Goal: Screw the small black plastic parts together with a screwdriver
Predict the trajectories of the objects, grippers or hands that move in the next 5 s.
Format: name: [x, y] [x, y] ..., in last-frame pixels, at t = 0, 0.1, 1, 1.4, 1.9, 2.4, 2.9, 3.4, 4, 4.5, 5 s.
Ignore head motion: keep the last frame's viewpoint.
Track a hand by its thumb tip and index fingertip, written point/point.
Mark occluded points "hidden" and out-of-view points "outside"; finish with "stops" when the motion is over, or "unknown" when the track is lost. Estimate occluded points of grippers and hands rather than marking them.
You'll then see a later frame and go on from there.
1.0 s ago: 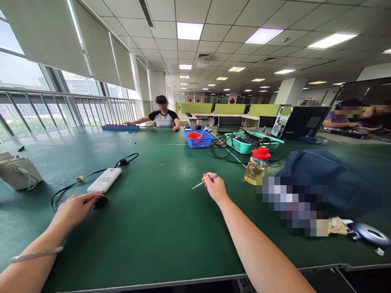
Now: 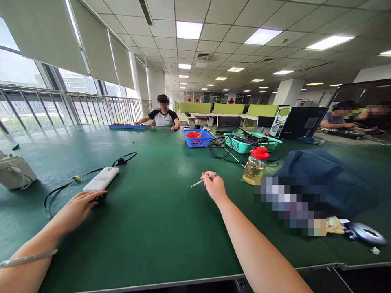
small screwdriver: [203, 180] [203, 180] [201, 181] [201, 181] [200, 180] [196, 179] [192, 189] [187, 196] stops
black plastic housing: [101, 199] [98, 199] [101, 199] [102, 202] [164, 196] [179, 192] stops
small black plastic insert: [100, 196] [100, 196] [102, 199] [103, 200] [131, 196] [155, 193] [178, 189] stops
left hand: [96, 201]/[104, 192] [95, 200]/[103, 191] [98, 203]/[106, 193] [102, 205]/[106, 194] [165, 197]/[171, 186] [178, 195]/[183, 181] [179, 196]/[181, 187] stops
right hand: [202, 172]/[201, 181] [202, 172]/[201, 181] [201, 173]/[199, 181] [200, 173]/[199, 182] [198, 173]/[197, 182] [192, 179]/[192, 181] [189, 184]/[189, 191] [184, 195]/[183, 198] [184, 195]/[183, 201] stops

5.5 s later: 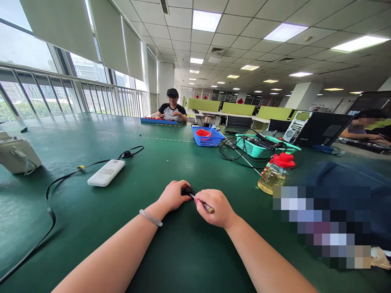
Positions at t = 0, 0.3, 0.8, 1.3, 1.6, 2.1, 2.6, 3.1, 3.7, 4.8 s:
small screwdriver: [203, 203] [204, 199] [208, 187] [208, 186] [209, 185] [209, 183] [207, 186] [209, 187] [206, 191] [209, 189]
small black plastic insert: [189, 190] [188, 189] [191, 184] [194, 180] stops
right hand: [198, 201]/[196, 207] [200, 195]/[199, 202] [207, 182]/[204, 189] [203, 183]/[204, 189] [205, 182]/[205, 187] [209, 179]/[206, 182] [204, 182]/[204, 188] [203, 183]/[206, 191] [202, 188]/[201, 193] [207, 188]/[204, 192]

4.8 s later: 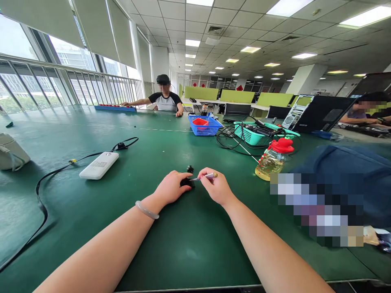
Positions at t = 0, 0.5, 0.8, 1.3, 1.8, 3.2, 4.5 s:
small screwdriver: [203, 177] [211, 169] [203, 171] [202, 173] [208, 171] stops
black plastic housing: [188, 183] [186, 183] [186, 183] [178, 179] [156, 184] [62, 201] hidden
small black plastic insert: [190, 169] [190, 169] [190, 169] [190, 169] [181, 176] [94, 179] [88, 186]
left hand: [190, 187]/[192, 175] [177, 176]/[181, 171] [180, 176]/[179, 181] [180, 181]/[181, 177] [187, 180]/[186, 170] [102, 178]/[107, 171] [100, 183]/[98, 179]
right hand: [202, 177]/[199, 181] [208, 168]/[206, 171] [203, 172]/[200, 171] [201, 173]/[198, 173] [211, 165]/[207, 170] [214, 165]/[210, 169] [211, 166]/[208, 170]

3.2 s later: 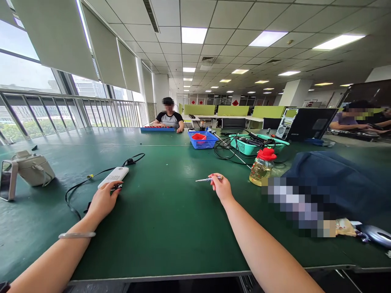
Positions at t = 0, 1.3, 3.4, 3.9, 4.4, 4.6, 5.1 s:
black plastic housing: [89, 208] hidden hidden [112, 195] [113, 195] [138, 192] [194, 187]
small black plastic insert: [117, 187] [111, 194] hidden [114, 193] hidden hidden hidden
left hand: [119, 188]/[122, 183] [117, 192]/[114, 190] unknown

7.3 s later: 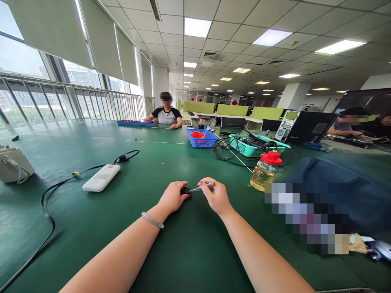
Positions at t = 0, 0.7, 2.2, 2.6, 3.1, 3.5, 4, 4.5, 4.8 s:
small screwdriver: [200, 188] [200, 189] [192, 209] [200, 193] [198, 194] [198, 196] [195, 202] stops
right hand: [201, 181]/[199, 187] [199, 186]/[195, 190] [186, 208]/[191, 213] [195, 191]/[195, 200] [196, 194]/[197, 195] [195, 195]/[196, 197] [189, 201]/[190, 205] stops

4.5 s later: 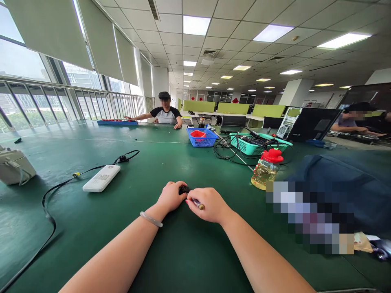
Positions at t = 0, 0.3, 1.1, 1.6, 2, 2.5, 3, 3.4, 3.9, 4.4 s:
small screwdriver: [197, 203] [196, 202] [193, 203] [194, 202] [194, 203] [198, 197] [201, 189] [204, 188] [205, 186] [205, 184]
right hand: [189, 201]/[192, 206] [189, 201]/[191, 206] [187, 200]/[190, 205] [188, 199]/[191, 204] [187, 200]/[189, 204] [191, 196]/[192, 202] [197, 185]/[199, 192] [200, 183]/[201, 191] [201, 179]/[203, 187] [207, 179]/[205, 181]

